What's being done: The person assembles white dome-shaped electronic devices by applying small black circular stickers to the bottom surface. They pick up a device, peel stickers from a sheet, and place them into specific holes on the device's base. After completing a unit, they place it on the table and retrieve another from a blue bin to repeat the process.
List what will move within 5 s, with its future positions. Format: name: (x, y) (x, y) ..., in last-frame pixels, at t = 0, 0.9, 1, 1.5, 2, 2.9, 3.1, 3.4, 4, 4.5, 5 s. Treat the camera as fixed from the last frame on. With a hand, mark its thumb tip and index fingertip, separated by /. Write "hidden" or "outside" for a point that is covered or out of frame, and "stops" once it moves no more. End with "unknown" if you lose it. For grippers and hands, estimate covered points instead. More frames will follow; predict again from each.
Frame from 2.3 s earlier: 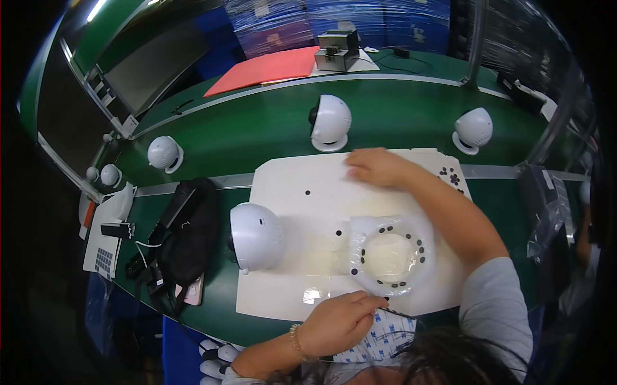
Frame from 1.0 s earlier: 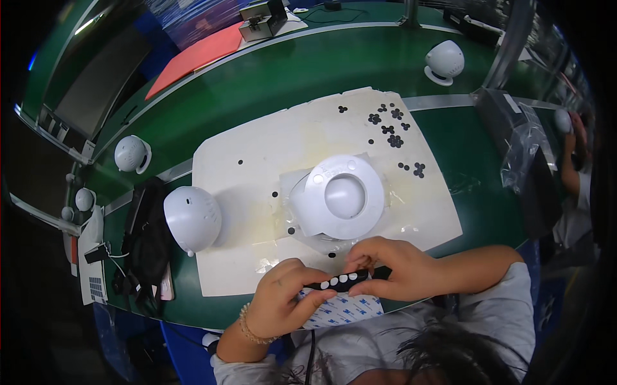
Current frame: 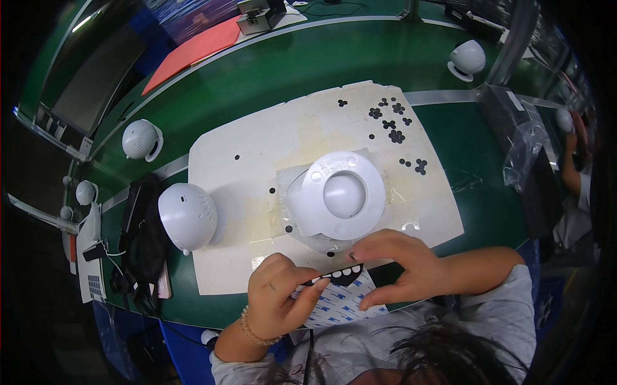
black sheet of round stickers: (342, 295) (353, 297) (353, 296) (353, 299) (360, 301) (366, 293) (367, 291) stops
left hand: (324, 281)/(315, 275) (339, 290)/(337, 281) (340, 288)/(338, 282) (344, 283)/(341, 280) (348, 282)/(344, 285) (350, 276)/(347, 278) (348, 274)/(345, 272) (353, 271)/(349, 263) (349, 274)/(345, 266) (349, 268)/(343, 263) (352, 267)/(345, 262)
right hand: (364, 289)/(354, 263) (359, 287)/(343, 250) (362, 284)/(347, 246) (371, 297)/(360, 295) (373, 288)/(352, 284) (385, 278)/(369, 270) (402, 268)/(395, 255) (392, 157)/(387, 88) (388, 159)/(379, 100) (357, 173)/(337, 120) (369, 192)/(345, 173)

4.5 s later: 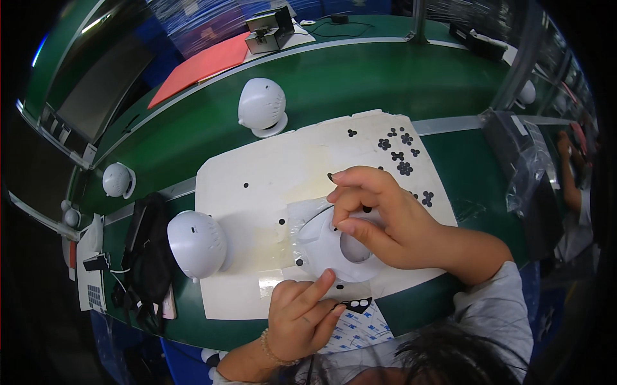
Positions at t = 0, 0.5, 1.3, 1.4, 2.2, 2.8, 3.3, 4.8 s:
white dome-shaped device: (262, 107) (262, 107) (262, 107) (262, 107) (262, 107) (262, 107) (262, 107) (400, 134)
black sheet of round stickers: (357, 325) (355, 326) (360, 326) (360, 326) (366, 329) (369, 321) (370, 319) (345, 341)
left hand: (337, 307)/(331, 303) (340, 306)/(334, 302) (340, 304)/(336, 300) (339, 304)/(336, 301) (345, 309)/(336, 310) (343, 307)/(337, 304) (343, 305)/(336, 302) (331, 330)/(317, 316)
right hand: (350, 227)/(335, 179) (360, 243)/(339, 230) (371, 275)/(367, 266) (376, 277)/(373, 263) (378, 312)/(374, 307) (395, 252)/(390, 247) (400, 254)/(398, 235) (415, 113)/(411, 113)

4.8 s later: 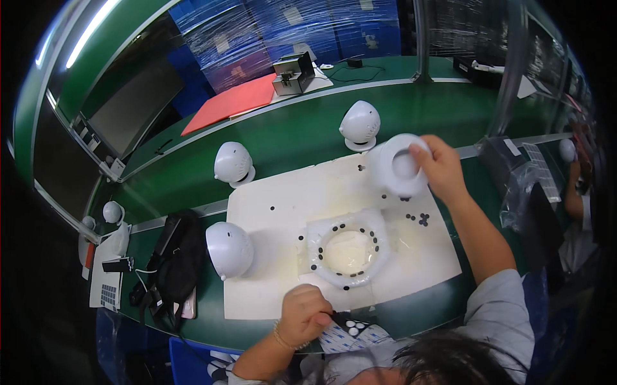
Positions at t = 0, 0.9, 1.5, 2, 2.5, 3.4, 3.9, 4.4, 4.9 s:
white dome-shaped device: (398, 167) (348, 245) stops
black sheet of round stickers: (349, 333) (240, 374) (335, 364) (344, 324) (344, 301) (346, 303) (345, 306) (346, 302) (358, 306)
left hand: (337, 318)/(327, 312) (120, 318)/(162, 334) (253, 339)/(262, 318) (318, 326)/(312, 306) (321, 305)/(318, 302) (326, 306)/(318, 297) (330, 308)/(321, 305) (331, 310)/(325, 306) (336, 317)/(342, 301)
right hand: (412, 150)/(410, 150) outside/(283, 361) (366, 346)/(357, 328) (379, 304)/(385, 273) (384, 274)/(377, 263) (382, 277)/(373, 247) (375, 293)/(361, 288) (375, 307)/(365, 297) (366, 219)/(353, 177)

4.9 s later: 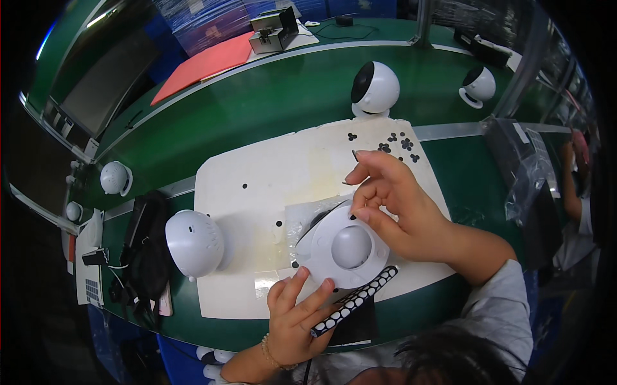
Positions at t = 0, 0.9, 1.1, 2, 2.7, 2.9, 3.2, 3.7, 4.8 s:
white dome-shaped device: (375, 90) (375, 90) (375, 90) (375, 90) (375, 90) (375, 90) (375, 90) (472, 88) (488, 143)
left hand: (328, 320)/(334, 305) (331, 316)/(335, 304) (333, 316)/(337, 303) (335, 312)/(338, 292) (339, 309)/(338, 279) (339, 308)/(338, 278) (338, 308)/(334, 295) (326, 311)/(326, 282) (332, 308)/(316, 272)
right hand: (367, 213)/(353, 158) (338, 243)/(323, 184) (338, 241)/(328, 183) (370, 272)/(367, 266) (365, 278)/(364, 277) (366, 282)/(361, 273) (399, 210)/(395, 180) (443, 107)/(456, 103) (373, 304)/(363, 287)

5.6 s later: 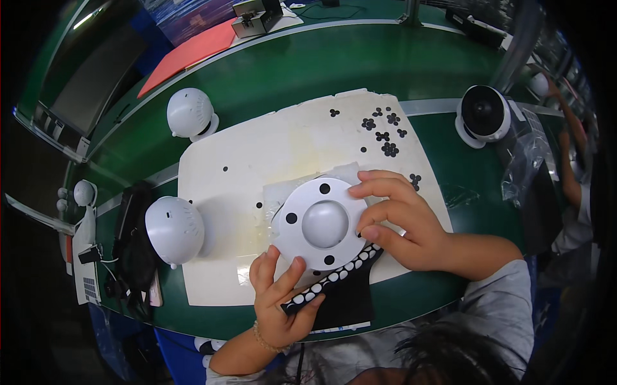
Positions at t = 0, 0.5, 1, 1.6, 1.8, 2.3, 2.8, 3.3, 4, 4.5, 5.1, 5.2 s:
white dome-shaped device: (321, 224) (321, 226) (401, 52) (486, 63) stops
white dome-shaped device: (191, 114) (191, 114) (191, 114) (191, 114) (191, 114) (254, 70) (304, 228) (317, 224) stops
black sheet of round stickers: (337, 293) (338, 292) (321, 287) (318, 298) (320, 304) (323, 300) (326, 304) (319, 299) (319, 296) (324, 294) (333, 296) (333, 296)
left hand: (319, 295)/(308, 267) (321, 296)/(314, 277) (313, 276)/(309, 251) (311, 289)/(319, 269) (314, 291)/(321, 273) (317, 288)/(320, 270) (307, 305)/(305, 286) (296, 294)/(292, 284) (297, 292)/(288, 286) (303, 289)/(299, 279) (301, 305)/(315, 287) (301, 306)/(315, 287)
right hand: (367, 235)/(364, 228) (359, 231)/(350, 214) (404, 88)/(399, 77) (251, 137)/(254, 114) (277, 123)/(279, 102) (276, 89)/(280, 75) (342, 187)/(339, 186) (355, 286)/(342, 262) (378, 270)/(368, 253) (365, 254)/(354, 202) (355, 198)/(347, 129) (354, 199)/(347, 130)

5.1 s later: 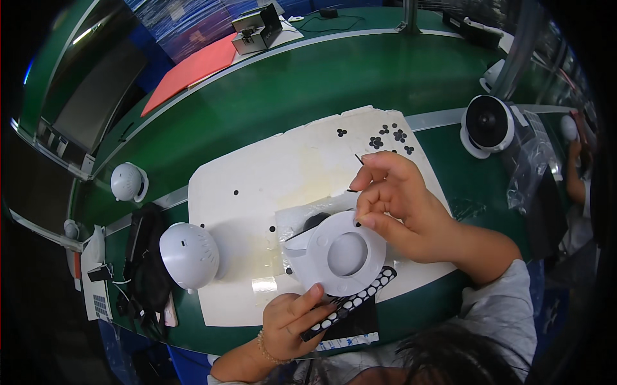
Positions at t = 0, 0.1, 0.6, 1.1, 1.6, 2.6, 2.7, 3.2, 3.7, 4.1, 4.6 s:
white dome-shaped device: (336, 252) (336, 252) (336, 252) (336, 252) (336, 252) (336, 252) (336, 252) (336, 252) (336, 252) (342, 246) (399, 74)
left hand: (318, 322)/(332, 306) (318, 323)/(331, 306) (321, 320)/(331, 304) (322, 322)/(335, 303) (319, 311)/(333, 298) (326, 310)/(333, 298) (325, 312)/(332, 298) (323, 312)/(331, 298) (319, 312)/(328, 299) (318, 315)/(327, 303) (333, 317)/(335, 299)
right hand: (369, 224)/(361, 160) (368, 225)/(361, 161) (368, 228)/(365, 190) (341, 245)/(326, 207) (361, 287)/(357, 280) (361, 312)/(360, 307) (375, 291)/(377, 286) (382, 266)/(381, 261) (390, 260)/(389, 235) (381, 237)/(371, 208) (395, 108)/(393, 103)

